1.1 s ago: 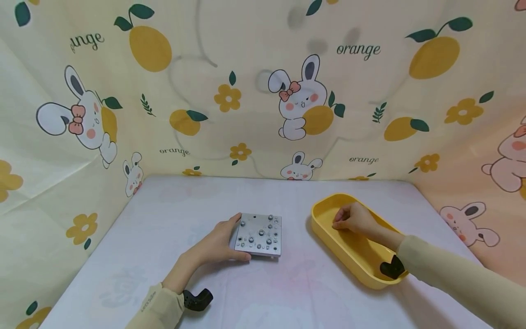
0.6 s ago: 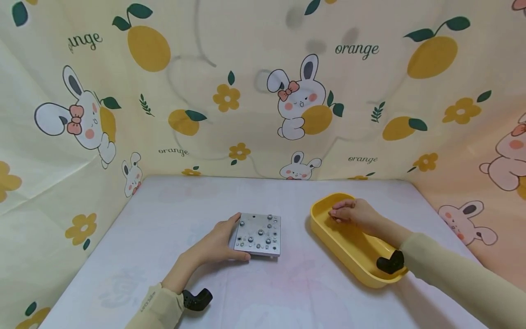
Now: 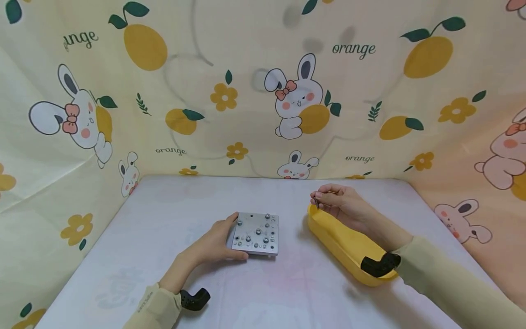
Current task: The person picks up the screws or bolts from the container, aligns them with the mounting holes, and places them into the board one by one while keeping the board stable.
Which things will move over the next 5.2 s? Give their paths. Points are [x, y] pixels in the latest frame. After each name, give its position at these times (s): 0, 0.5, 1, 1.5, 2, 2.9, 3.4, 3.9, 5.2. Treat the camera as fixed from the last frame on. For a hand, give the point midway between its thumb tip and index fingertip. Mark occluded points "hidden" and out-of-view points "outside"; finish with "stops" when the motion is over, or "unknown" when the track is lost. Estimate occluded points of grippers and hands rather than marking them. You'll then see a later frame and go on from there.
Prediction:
small metal bolt: [317, 203] [273, 227] [272, 242] [272, 243] stops
right hand: [322, 195] [279, 217] [275, 231] [274, 236] [276, 236] [277, 235] [311, 203] [339, 206] [330, 219]

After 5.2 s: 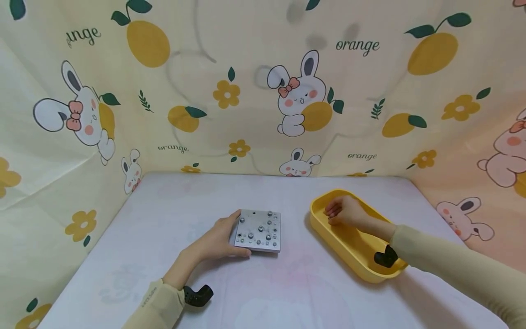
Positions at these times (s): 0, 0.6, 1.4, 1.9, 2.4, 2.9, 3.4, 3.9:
small metal bolt: hidden hidden [322, 198] [279, 216] [275, 225] stops
right hand: [332, 216] [331, 220] [327, 195] [287, 211] [282, 218] [282, 222] stops

